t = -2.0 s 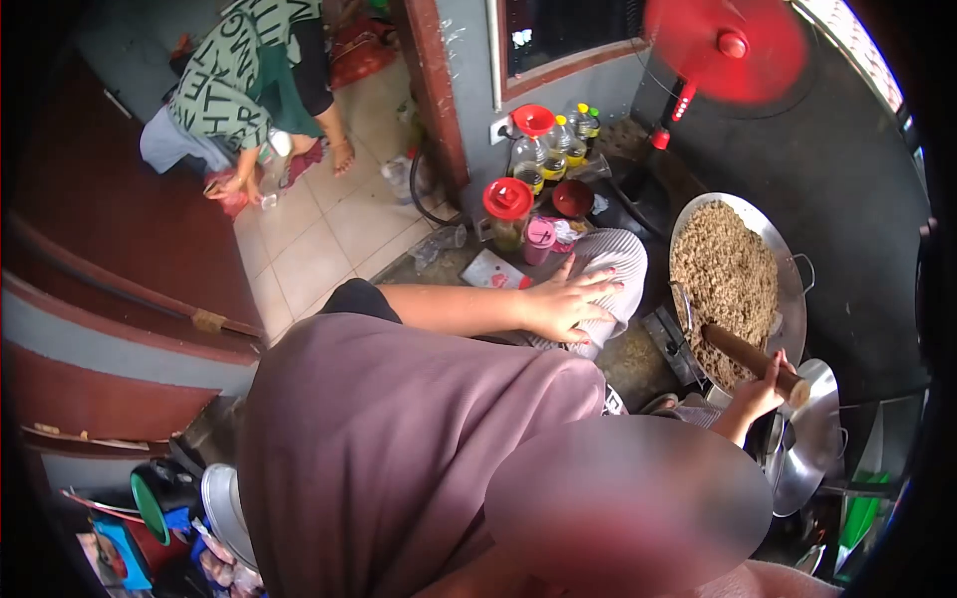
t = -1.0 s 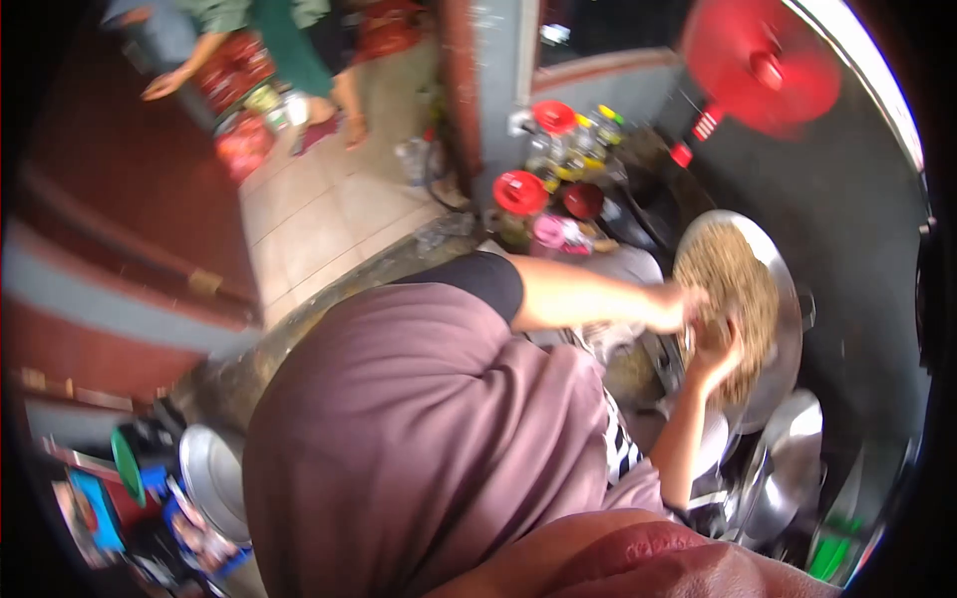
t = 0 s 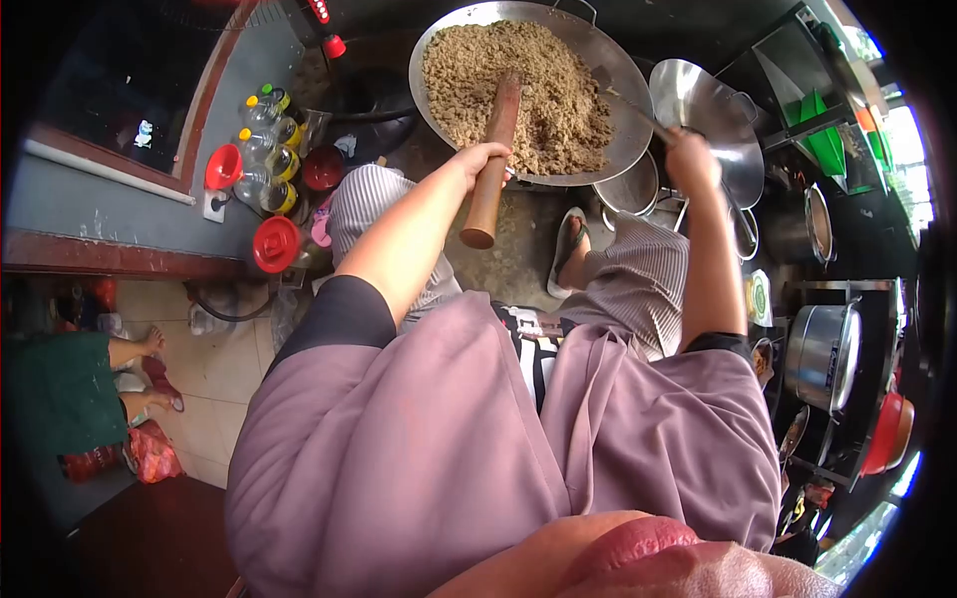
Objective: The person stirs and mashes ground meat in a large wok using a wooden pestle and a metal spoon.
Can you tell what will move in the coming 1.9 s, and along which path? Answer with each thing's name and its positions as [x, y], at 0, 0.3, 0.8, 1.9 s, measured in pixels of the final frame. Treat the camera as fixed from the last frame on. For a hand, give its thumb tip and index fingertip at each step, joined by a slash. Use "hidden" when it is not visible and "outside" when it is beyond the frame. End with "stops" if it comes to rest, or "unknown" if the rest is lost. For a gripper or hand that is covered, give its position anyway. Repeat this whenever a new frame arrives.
wooden pestle: [495, 157] [501, 160] [503, 158] [453, 127]
long metal spoon: [636, 111] [669, 137] [603, 182] [579, 119]
left hand: [512, 149]/[505, 157] [509, 151]/[482, 154] [515, 159]/[489, 157] [459, 104]/[476, 117]
right hand: [675, 148]/[671, 132] [720, 117]/[718, 112] [627, 197]/[622, 205] [613, 189]/[614, 162]

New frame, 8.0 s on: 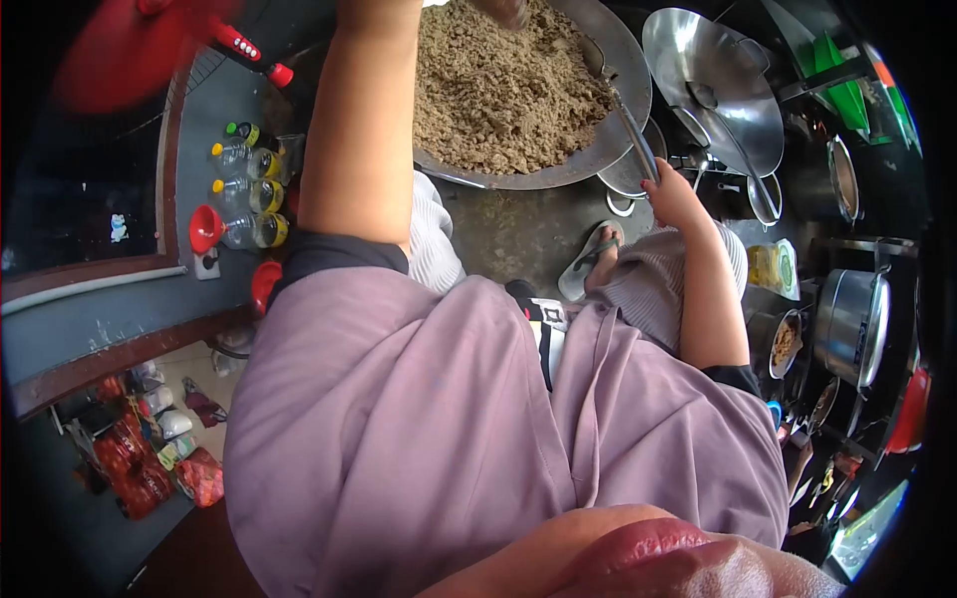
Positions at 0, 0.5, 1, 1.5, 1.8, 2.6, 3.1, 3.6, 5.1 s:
wooden pestle: hidden outside outside [443, 3] [439, 6] [463, 10] [496, 3] outside outside

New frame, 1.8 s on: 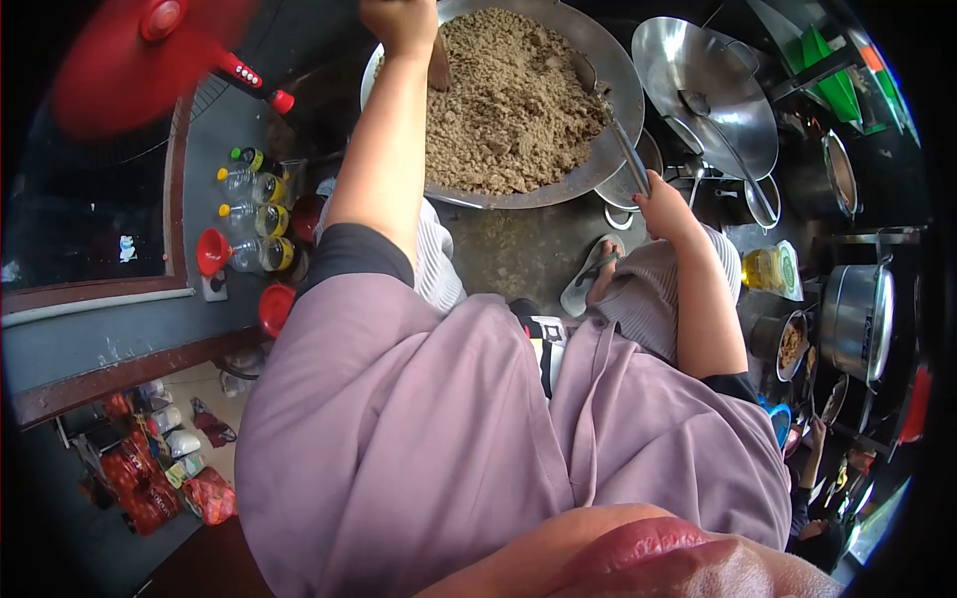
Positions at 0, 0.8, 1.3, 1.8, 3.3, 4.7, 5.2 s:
wooden pestle: [428, 33] [452, 35] [483, 26] [497, 11] outside outside [532, 13]
left hand: outside [474, 6]/[458, 8] [505, 15]/[489, 4] outside outside [546, 1]/outside [553, 13]/[550, 4]
right hand: [636, 196]/[648, 173] [635, 195]/[648, 171] [638, 197]/[651, 174] [641, 199]/[654, 176] [644, 201]/[657, 178] [637, 204]/[625, 188] [638, 206]/[627, 189]

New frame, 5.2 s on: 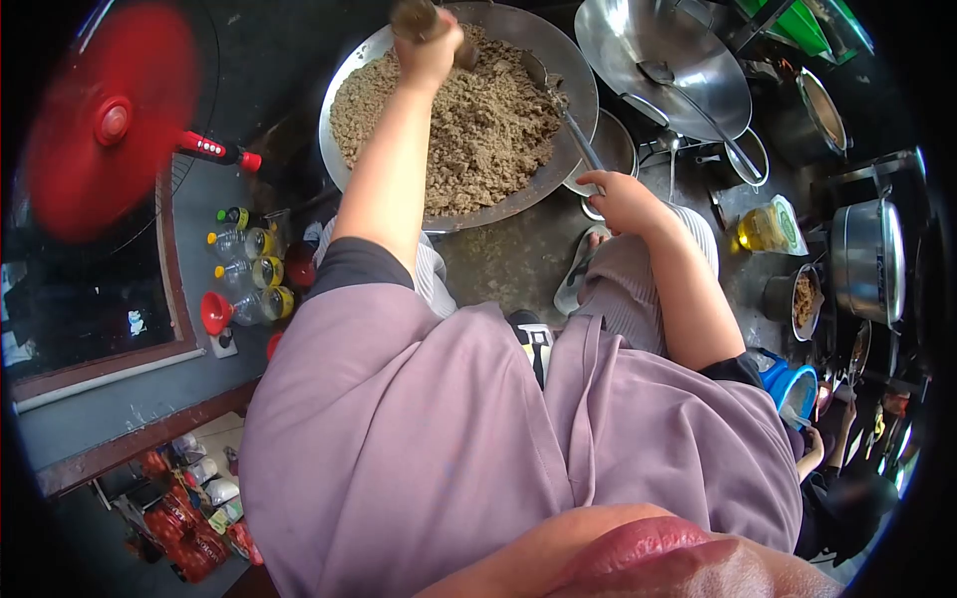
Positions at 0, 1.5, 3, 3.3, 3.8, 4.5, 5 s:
wooden pestle: [437, 33] [431, 23] [456, 26] [441, 30] [448, 28] [447, 45] [446, 52]
left hand: [459, 25]/[451, 18] [441, 8]/[423, 2] [465, 17]/[455, 4] [444, 5]/outside outside [466, 33]/[454, 24] [464, 43]/[455, 35]

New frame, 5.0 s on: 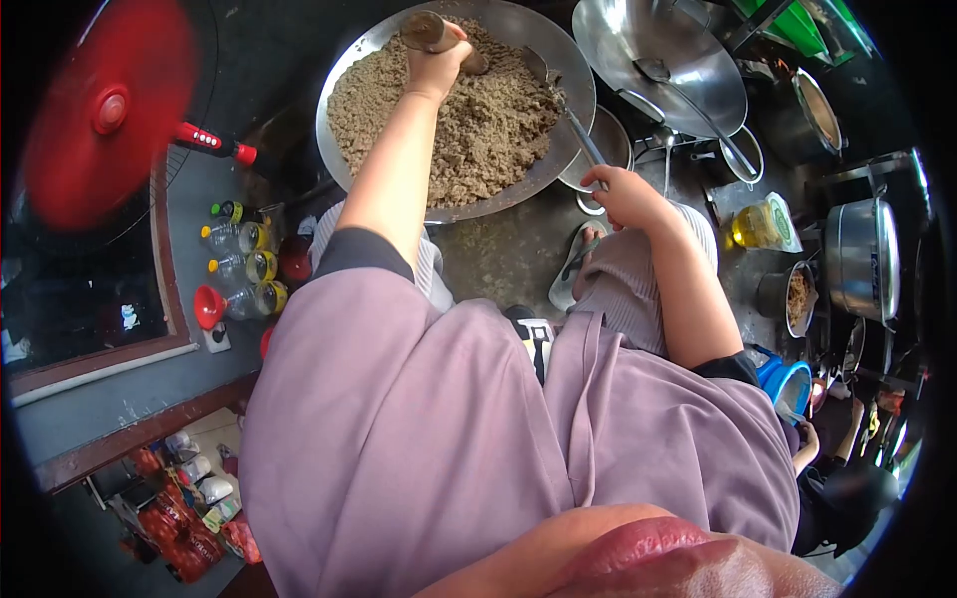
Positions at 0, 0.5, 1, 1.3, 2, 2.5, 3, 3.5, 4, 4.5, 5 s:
wooden pestle: [447, 43] [435, 36] [451, 34] [364, 88] [355, 249] stops
long metal spoon: [577, 127] [575, 125] [577, 126] [607, 100] [571, 194] [468, 144] [482, 143] [518, 136] [541, 146] [589, 174] [492, 186]
left hand: [465, 35]/[457, 27] [455, 27]/[442, 21] [472, 31]/[465, 25] [414, 69]/[400, 64] [378, 203]/[370, 188] [413, 214]/[408, 212] [404, 209]/[399, 205] [389, 205]/[383, 195] [386, 218]/[367, 193] [446, 224]/[435, 227] [437, 228]/[427, 229]
right hand: [600, 197]/[586, 187] [599, 196]/[586, 185] [601, 194]/[591, 174] [645, 104]/[643, 97] [617, 213]/[627, 207] [478, 178]/[479, 168] [518, 162]/[522, 166] [570, 160]/[573, 175] [622, 196]/[621, 213] [682, 153]/[663, 144] [508, 209]/[509, 198]

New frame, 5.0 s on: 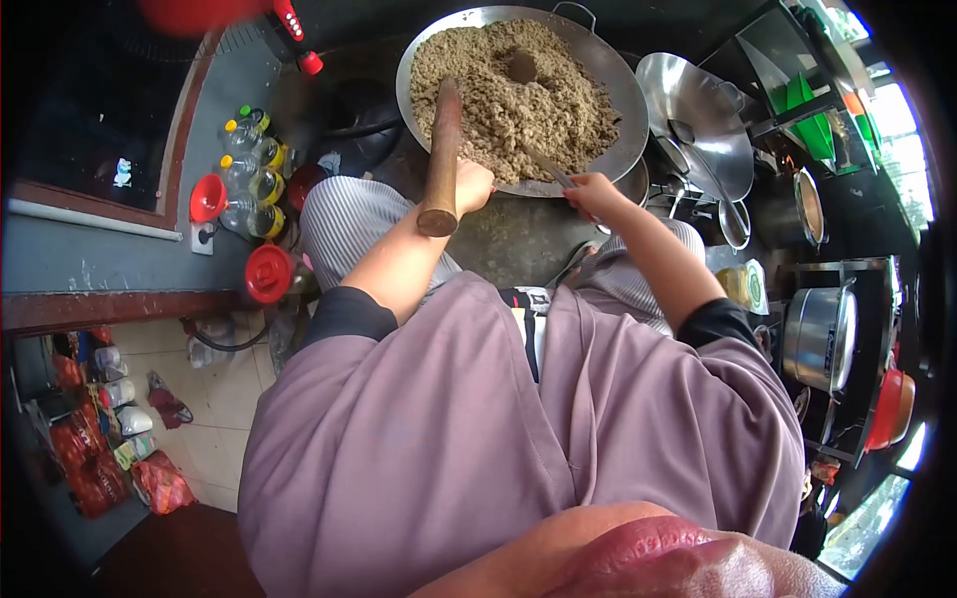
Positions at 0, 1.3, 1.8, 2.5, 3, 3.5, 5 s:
wooden pestle: [444, 154] [444, 154] [444, 154] [444, 154] [444, 154] [444, 154] [457, 51]
long metal spoon: [553, 170] [620, 147] [629, 116] [648, 163] [579, 143] [567, 138] [624, 133]
left hand: [492, 190]/[479, 189] [527, 182]/[509, 109] [503, 191]/[491, 186] [502, 170]/[493, 154] [536, 205]/[520, 207] [524, 196]/[507, 197] [474, 27]/[448, 24]
right hand: [563, 193]/[562, 186] [666, 198]/[663, 212] [644, 168]/[646, 153] [720, 225]/[711, 199] [595, 160]/[595, 166] [571, 164]/[571, 160] [648, 190]/[647, 167]

